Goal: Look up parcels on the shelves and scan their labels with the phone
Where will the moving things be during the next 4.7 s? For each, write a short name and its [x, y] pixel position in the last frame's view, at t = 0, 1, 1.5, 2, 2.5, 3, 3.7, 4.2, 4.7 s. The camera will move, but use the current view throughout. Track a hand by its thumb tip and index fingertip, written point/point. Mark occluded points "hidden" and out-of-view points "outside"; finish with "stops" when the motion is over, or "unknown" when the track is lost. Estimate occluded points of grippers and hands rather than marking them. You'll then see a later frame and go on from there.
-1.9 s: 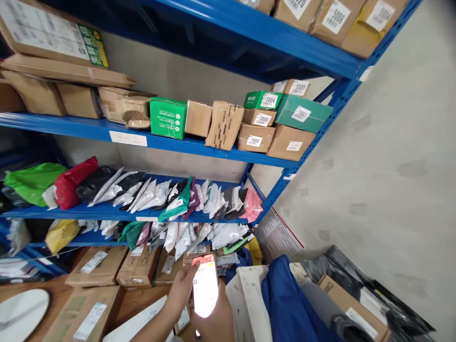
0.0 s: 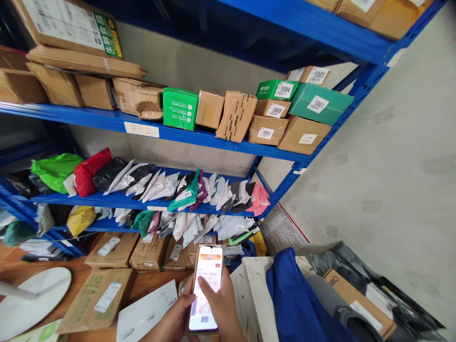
right hand: [203, 273]/[208, 263] [227, 336]/[211, 305] [228, 321]/[217, 284] [231, 318]/[214, 286] [221, 292]/[219, 265] [211, 289]/[203, 281] [228, 289]/[218, 268] [233, 321]/[213, 307] [232, 310]/[213, 298]

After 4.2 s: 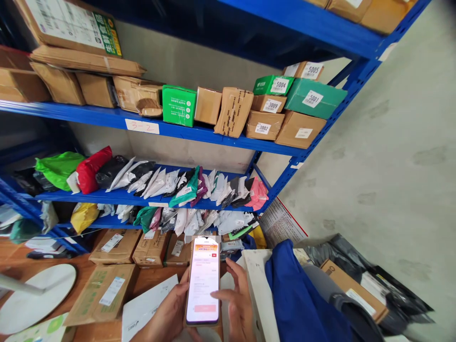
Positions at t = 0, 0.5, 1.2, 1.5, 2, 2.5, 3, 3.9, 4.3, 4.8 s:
left hand: [192, 279]/[203, 255] [192, 277]/[204, 255] [190, 277]/[202, 254] [190, 276]/[202, 254] [191, 277]/[201, 254] [182, 276]/[197, 257] [185, 274]/[197, 255] stops
right hand: [232, 302]/[213, 290] [231, 292]/[213, 283] [230, 289]/[216, 267] [230, 297]/[210, 293] [227, 300]/[209, 282] [209, 292]/[212, 266] [206, 301]/[209, 275] [225, 288]/[205, 289] [224, 288]/[205, 289] [224, 287]/[209, 275]

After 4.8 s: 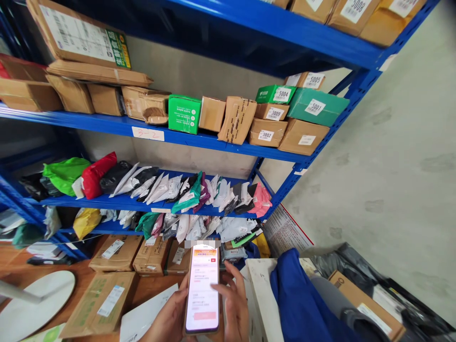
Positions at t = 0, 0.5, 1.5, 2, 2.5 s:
right hand: [229, 301]/[213, 287] [229, 305]/[211, 288] [231, 301]/[218, 279] [231, 302]/[214, 284] [223, 292]/[219, 260]

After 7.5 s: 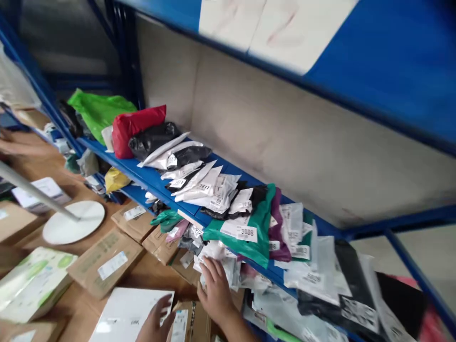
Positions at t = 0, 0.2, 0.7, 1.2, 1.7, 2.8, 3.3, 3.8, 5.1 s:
green mailer bag 5025: [166, 219] [166, 219] [166, 219] [166, 219] [166, 219] [166, 219] [166, 219] [166, 219] [177, 225]
green mailer bag 5024: hidden hidden hidden hidden hidden hidden [173, 209] [166, 211] [194, 232]
pink-purple mailer bag 5022: [178, 230] [178, 230] [178, 230] [171, 242] [178, 234] [182, 219] [184, 214] [177, 221] [163, 259]
gray mailer bag 5017: [192, 237] [192, 237] [192, 237] [208, 236] [198, 245] [201, 238] [202, 239] [201, 238] hidden
white mailer bag 5010: [212, 256] [211, 260] [190, 258] [185, 259] [183, 264] stops
left hand: [178, 310]/[172, 298] [193, 255]/[188, 241] [182, 242]/[182, 229] [173, 238]/[171, 224] [175, 230]/[175, 230] unknown
right hand: [203, 284]/[197, 264] [203, 266]/[199, 255] [191, 258]/[187, 254] [197, 241]/[194, 231] [193, 228]/[190, 223] [206, 242]/[207, 225] [207, 243]/[208, 227] [207, 237]/[207, 222] [198, 230]/[202, 222]

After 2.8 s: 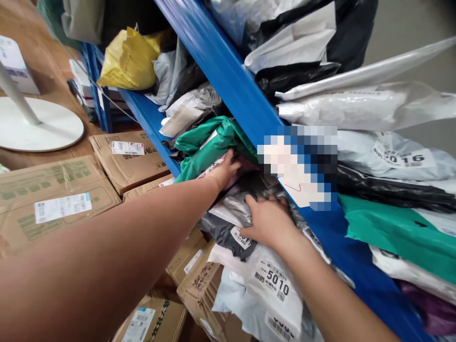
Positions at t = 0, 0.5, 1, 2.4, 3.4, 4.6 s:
green mailer bag 5025: [207, 134] [207, 134] [207, 134] [231, 176] [240, 204] [241, 215]
green mailer bag 5024: hidden [201, 155] [192, 153] [223, 206] [235, 239] [242, 249]
pink-purple mailer bag 5022: [225, 175] [224, 168] [215, 173] [215, 242] stops
black mailer bag: [200, 141] [200, 141] [200, 141] [200, 141] [200, 141] [218, 166]
right hand: [242, 230]/[248, 204] [244, 233]/[251, 207] [244, 222]/[249, 200] [246, 204]/[250, 196] [247, 201]/[250, 193] [253, 210]/[250, 206]

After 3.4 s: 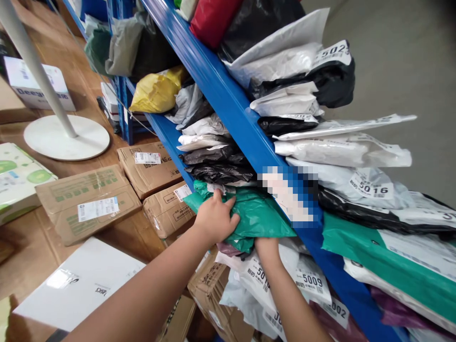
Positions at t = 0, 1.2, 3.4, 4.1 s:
green mailer bag 5025: [246, 214] [246, 224] [242, 223] hidden
green mailer bag 5024: [241, 243] [246, 252] hidden hidden
left hand: [236, 212]/[233, 196] [239, 210]/[238, 202] [227, 214]/[238, 194] [219, 179]/[221, 158]
right hand: [251, 211]/[254, 204] [256, 220]/[254, 216] [263, 236]/[264, 224] unknown

